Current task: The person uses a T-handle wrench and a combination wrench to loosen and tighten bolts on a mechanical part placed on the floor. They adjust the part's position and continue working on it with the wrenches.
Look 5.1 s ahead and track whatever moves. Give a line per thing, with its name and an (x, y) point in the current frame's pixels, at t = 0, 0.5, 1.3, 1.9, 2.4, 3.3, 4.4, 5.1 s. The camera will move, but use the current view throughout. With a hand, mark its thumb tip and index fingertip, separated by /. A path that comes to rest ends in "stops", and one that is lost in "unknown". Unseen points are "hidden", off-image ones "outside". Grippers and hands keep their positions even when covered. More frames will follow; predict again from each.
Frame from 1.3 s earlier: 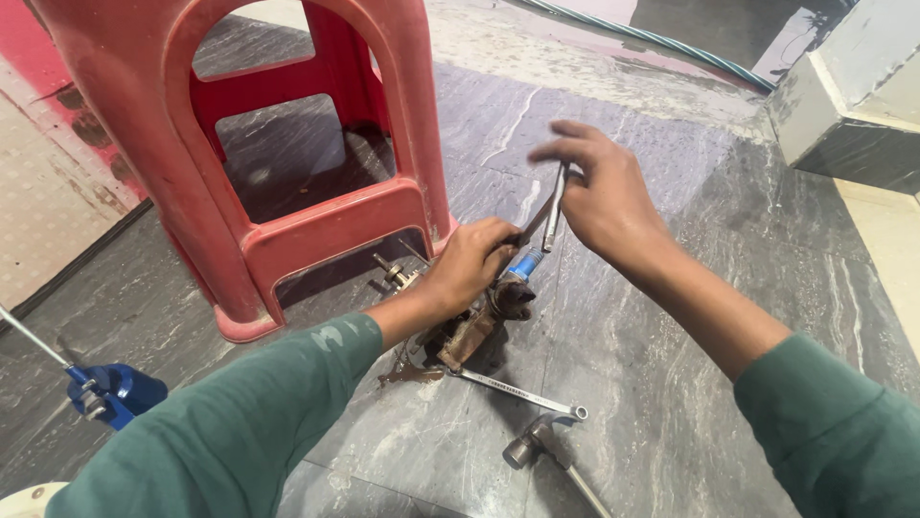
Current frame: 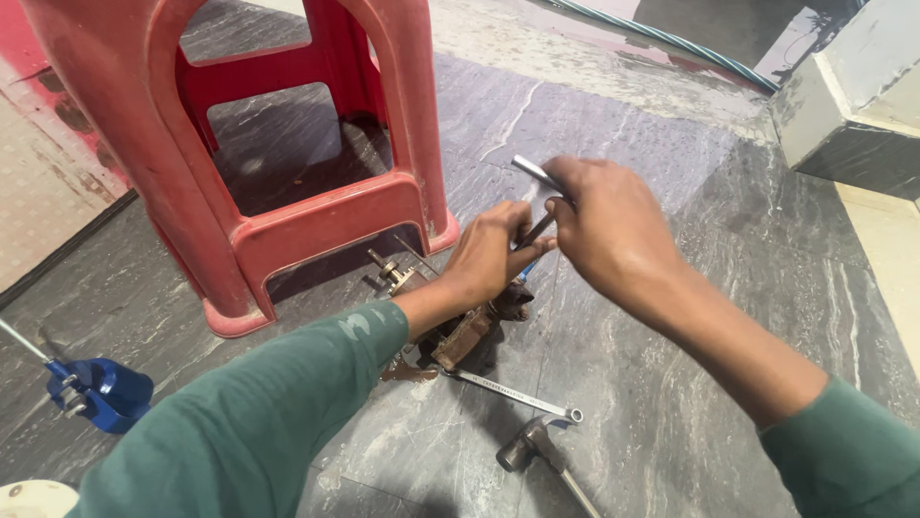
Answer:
metal T-handle wrench: (546, 213) (543, 198) (527, 219) (529, 224) (532, 217) (527, 217) (501, 207) (530, 198)
left hand: (548, 246)/(516, 237) (520, 243)/(523, 235) (522, 245)/(521, 238) (545, 251)/(538, 239) (534, 254)/(506, 250) (530, 242)/(539, 239) (530, 256)/(504, 235) (513, 245)/(527, 231)
right hand: (566, 201)/(542, 178) (581, 206)/(539, 157) (563, 192)/(530, 202) (535, 227)/(532, 224) (521, 187)/(517, 159) (561, 202)/(543, 201) (529, 198)/(557, 147) (550, 195)/(549, 175)

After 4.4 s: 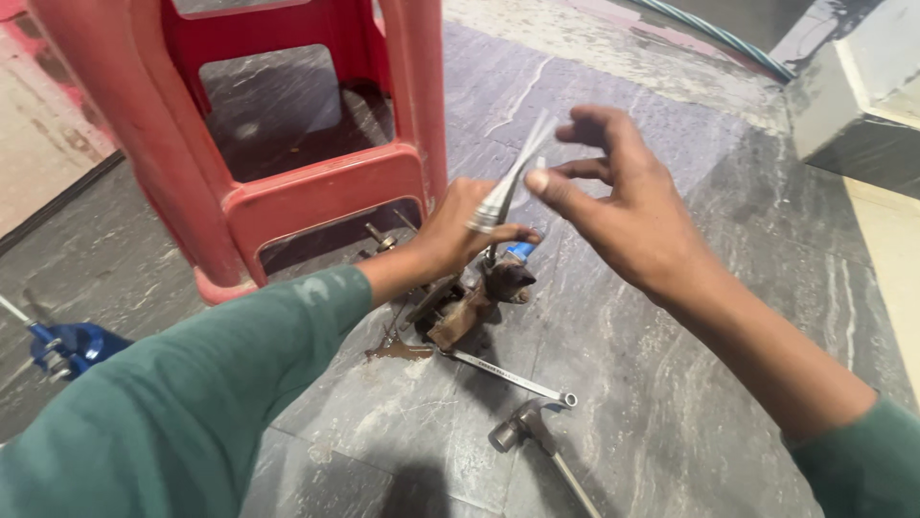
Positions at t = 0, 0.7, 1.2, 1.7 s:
metal T-handle wrench: (507, 184) (538, 177) (525, 174) (529, 189)
left hand: (534, 237)/(507, 214) (516, 224)/(532, 211) (543, 235)/(516, 218) (502, 237)/(512, 210)
right hand: (539, 175)/(570, 123) (560, 174)/(560, 153) (514, 205)/(509, 186) (507, 217)/(505, 185)

